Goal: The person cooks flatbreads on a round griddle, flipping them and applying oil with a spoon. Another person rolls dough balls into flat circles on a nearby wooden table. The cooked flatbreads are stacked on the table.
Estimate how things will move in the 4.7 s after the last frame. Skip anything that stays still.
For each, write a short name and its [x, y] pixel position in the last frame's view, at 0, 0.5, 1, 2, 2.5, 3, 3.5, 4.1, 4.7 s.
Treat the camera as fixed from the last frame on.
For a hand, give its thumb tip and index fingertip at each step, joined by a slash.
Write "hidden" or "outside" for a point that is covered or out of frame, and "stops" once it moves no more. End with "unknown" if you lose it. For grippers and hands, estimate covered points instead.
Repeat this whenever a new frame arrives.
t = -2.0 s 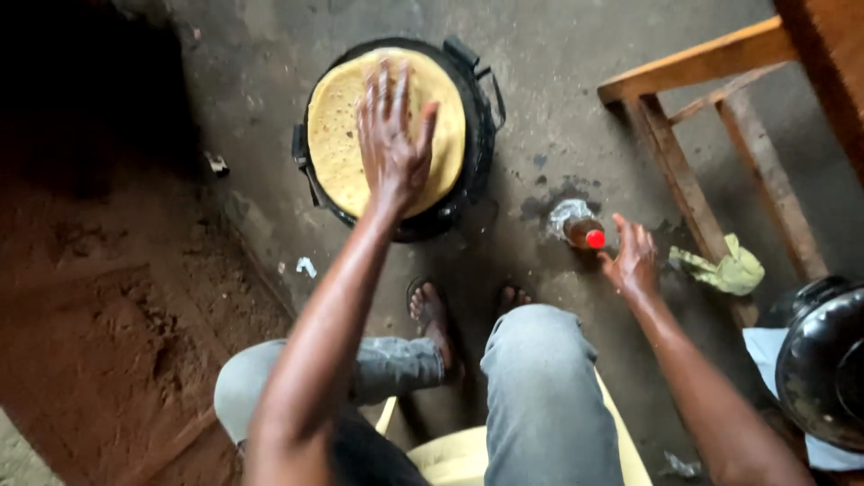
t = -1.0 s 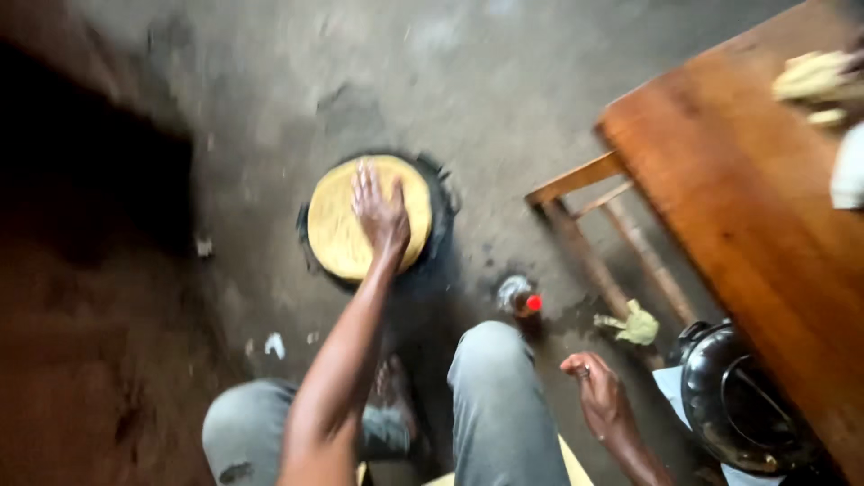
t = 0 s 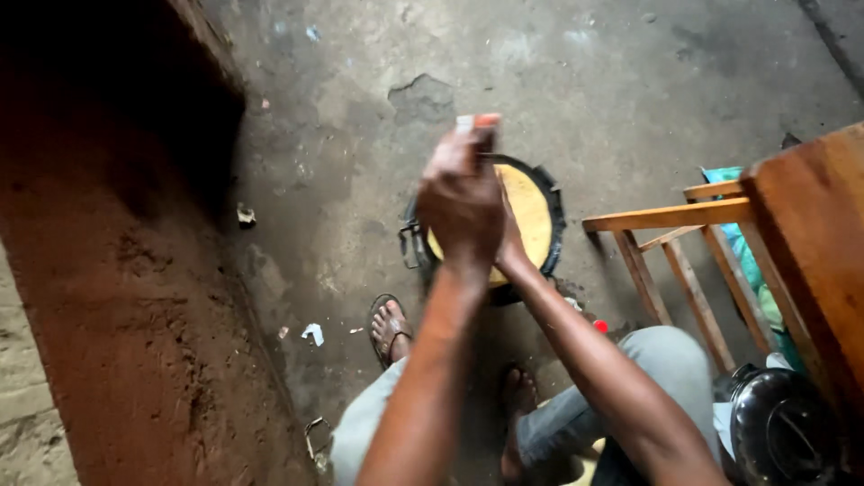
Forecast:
stack of round flatbreads: [510, 223] [500, 201] [486, 202] [492, 206] [501, 207] [501, 213] [508, 203] [505, 197] [497, 199]
metal spoon: [466, 124] [603, 128] hidden hidden hidden hidden hidden hidden hidden
left hand: [488, 138]/[492, 141] [585, 150]/[584, 161] [589, 176]/[595, 175] [617, 177]/[618, 179] [647, 194]/[634, 178] [650, 190]/[645, 176] [641, 178]/[641, 167] [638, 176]/[640, 170] [606, 170]/[610, 154]
right hand: [499, 167]/[498, 162] [472, 183]/[490, 154] [450, 207]/[466, 167] [466, 194]/[484, 162] [469, 211]/[482, 172] [468, 219]/[472, 180] [485, 181]/[500, 154] [468, 204]/[482, 163] [519, 200]/[514, 173]

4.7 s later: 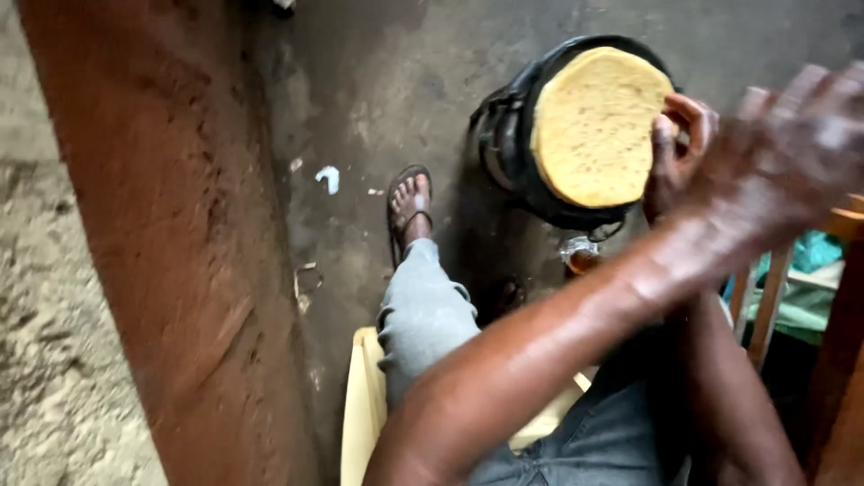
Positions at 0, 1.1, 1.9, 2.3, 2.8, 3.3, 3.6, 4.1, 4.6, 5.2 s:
stack of round flatbreads: [602, 128] [549, 93] [502, 54] [513, 56] [557, 84] [557, 84] [534, 74] [539, 79] [538, 87] [511, 84]
metal spoon: hidden [749, 87] [709, 70] [673, 74] [668, 71] [631, 131] [639, 121] [657, 99] [626, 126] [564, 138]
left hand: [788, 150]/[803, 130] [611, 95]/[614, 57] [549, 77]/[554, 42] [564, 88]/[575, 50] [572, 84]/[570, 41] [601, 39]/[573, 54] [538, 7]/[505, 32] [562, 80]/[527, 66] [554, 83]/[536, 78] [545, 64]/[519, 63]
right hand: [629, 140]/[644, 103] [835, 59]/[726, 65] [759, 45]/[701, 60] [727, 70]/[680, 65] [716, 60]/[670, 61] [687, 127]/[643, 122] [758, 132]/[698, 97] [687, 98]/[654, 92] [681, 114]/[642, 118] [540, 161]/[542, 134]

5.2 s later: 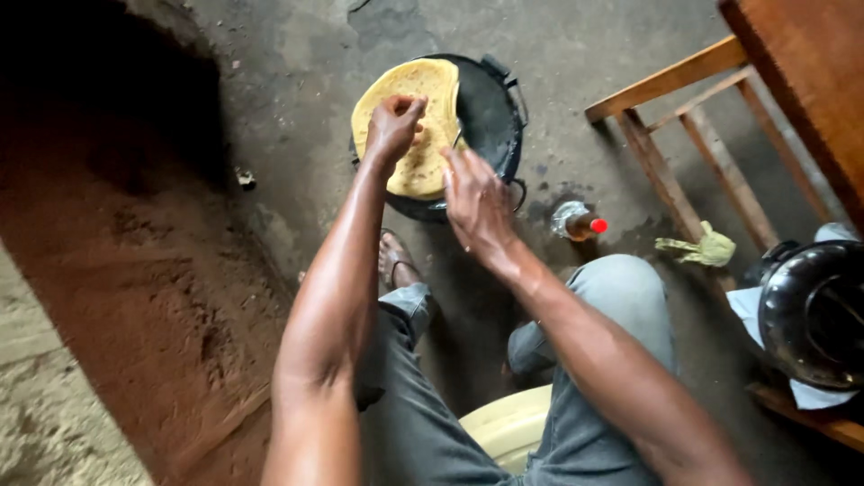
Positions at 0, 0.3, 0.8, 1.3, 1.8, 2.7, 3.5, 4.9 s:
stack of round flatbreads: [406, 128] [401, 124] [414, 127] [422, 122] [418, 130] [425, 127] [431, 127] [418, 131]
metal spoon: [454, 143] [453, 141] [502, 104] [494, 102] [515, 88] [512, 67] [509, 134] [492, 161]
left hand: [428, 97]/[420, 106] [458, 74]/[433, 77] [439, 87]/[426, 87] [438, 69]/[436, 87] [441, 119]/[420, 132] [423, 110]/[401, 117] [429, 108]/[412, 114] [418, 177]/[431, 154]
right hand: [444, 171]/[437, 150] [437, 175]/[435, 158] [534, 102]/[510, 104] [517, 93]/[497, 96] [553, 74]/[530, 78] [535, 50]/[518, 58] [484, 137]/[494, 135] [507, 162]/[503, 162]

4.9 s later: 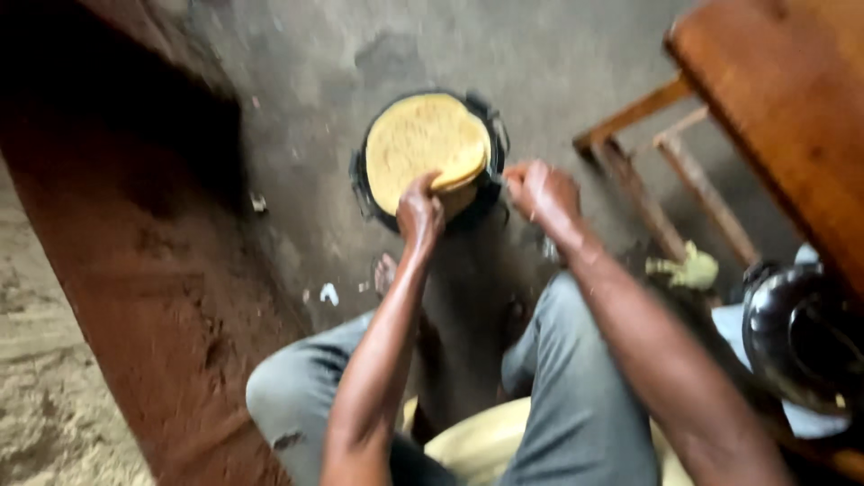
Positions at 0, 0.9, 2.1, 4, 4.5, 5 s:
stack of round flatbreads: [427, 153] [419, 158] [408, 167] stops
metal spoon: [497, 178] [533, 123] [455, 153] hidden hidden hidden
oil bottle with red cap: [552, 250] [552, 250] [552, 250] hidden [485, 125] [526, 153]
left hand: [427, 197]/[440, 175] [437, 157]/[424, 132] [414, 138]/[405, 154] [385, 164]/[384, 174] unknown
right hand: [511, 179]/[508, 180] [551, 134]/[546, 132] [480, 156]/[460, 152] unknown

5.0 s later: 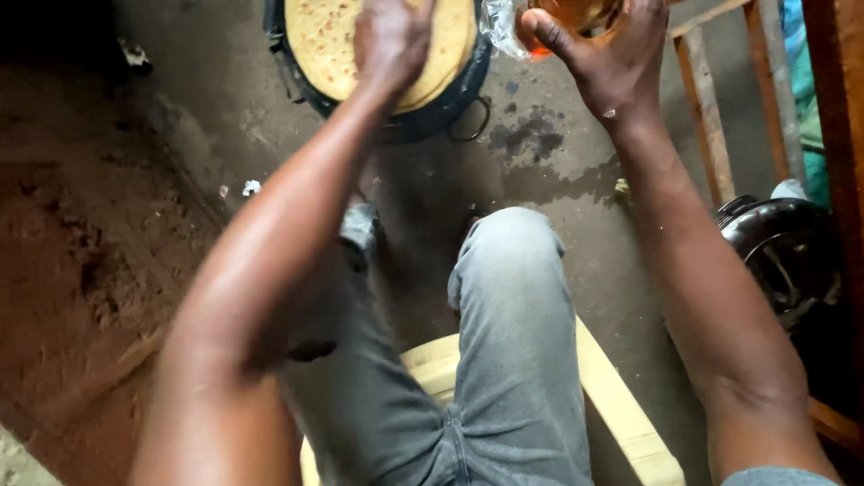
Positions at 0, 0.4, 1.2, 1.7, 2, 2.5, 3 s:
stack of round flatbreads: [378, 43] [343, 31] [343, 17] outside outside [304, 3] [306, 9]
oil bottle with red cap: [586, 62] [614, 97] [574, 82] stops
left hand: outside/[415, 23] [411, 30]/outside outside outside outside outside outside

